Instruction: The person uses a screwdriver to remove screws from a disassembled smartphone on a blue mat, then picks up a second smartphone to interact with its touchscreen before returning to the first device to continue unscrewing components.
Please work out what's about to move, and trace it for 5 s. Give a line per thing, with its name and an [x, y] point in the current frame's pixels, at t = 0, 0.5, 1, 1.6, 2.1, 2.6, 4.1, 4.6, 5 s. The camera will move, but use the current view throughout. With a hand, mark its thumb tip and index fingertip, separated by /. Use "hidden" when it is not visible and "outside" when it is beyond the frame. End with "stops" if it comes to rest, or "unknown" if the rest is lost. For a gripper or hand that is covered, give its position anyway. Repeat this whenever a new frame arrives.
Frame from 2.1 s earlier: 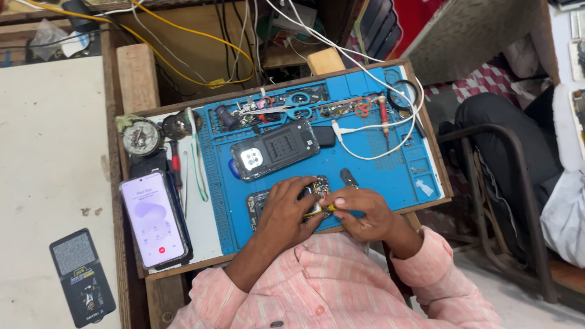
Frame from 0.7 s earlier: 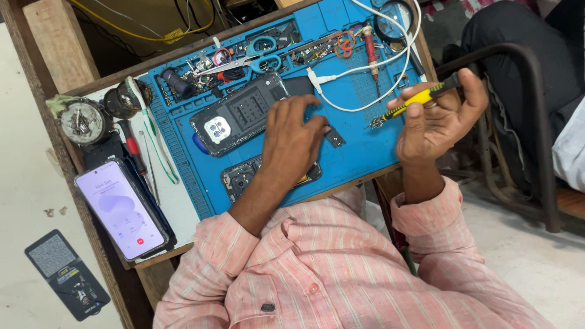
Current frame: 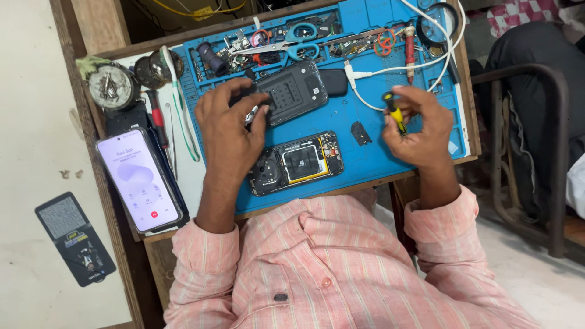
yellow and black screwdriver: [396, 114] [342, 117] [354, 122] stops
small black phone speaker module: [335, 165] [335, 165] [335, 165] [335, 165] [343, 171] [339, 166] [365, 135] [362, 139] [360, 142]
left hand: [266, 112]/[265, 99] [317, 192]/[311, 142] [321, 190]/[310, 144] [321, 190]/[310, 146] [321, 190]/[311, 146] [323, 190]/[313, 148] [322, 189]/[314, 153] [322, 187]/[312, 153] [320, 191]/[312, 148]
right hand: [389, 115]/[399, 88] [336, 177]/[340, 149] [337, 186]/[335, 158] [339, 179]/[342, 151] [340, 184]/[343, 168] [342, 180]/[334, 156] [364, 134]/[365, 122] [344, 155]/[342, 137] [340, 153]/[338, 140]

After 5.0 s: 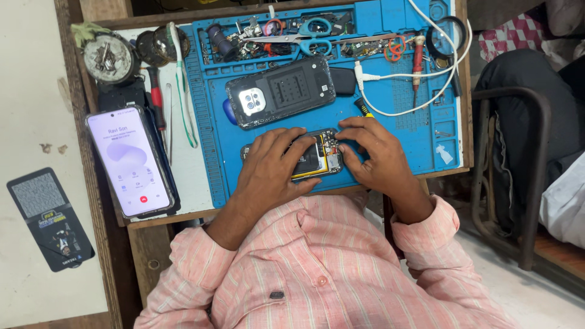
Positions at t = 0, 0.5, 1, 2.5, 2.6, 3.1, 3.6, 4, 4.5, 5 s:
yellow and black screwdriver: [367, 111] [365, 120] [366, 120] [378, 125] [362, 131] [347, 136] [327, 141] [327, 142] [329, 139] [342, 136]
left hand: [316, 184]/[312, 139] [310, 191]/[307, 140] [300, 192]/[292, 145] [288, 194]/[276, 145] stops
right hand: [339, 147]/[339, 134] [370, 127]/[372, 115] [371, 125]/[373, 118] [388, 130]/[438, 106] [369, 138]/[416, 117] [356, 144]/[392, 130] [343, 153]/[363, 139] [343, 155]/[360, 143] [335, 164]/[356, 142] [344, 152]/[362, 138]

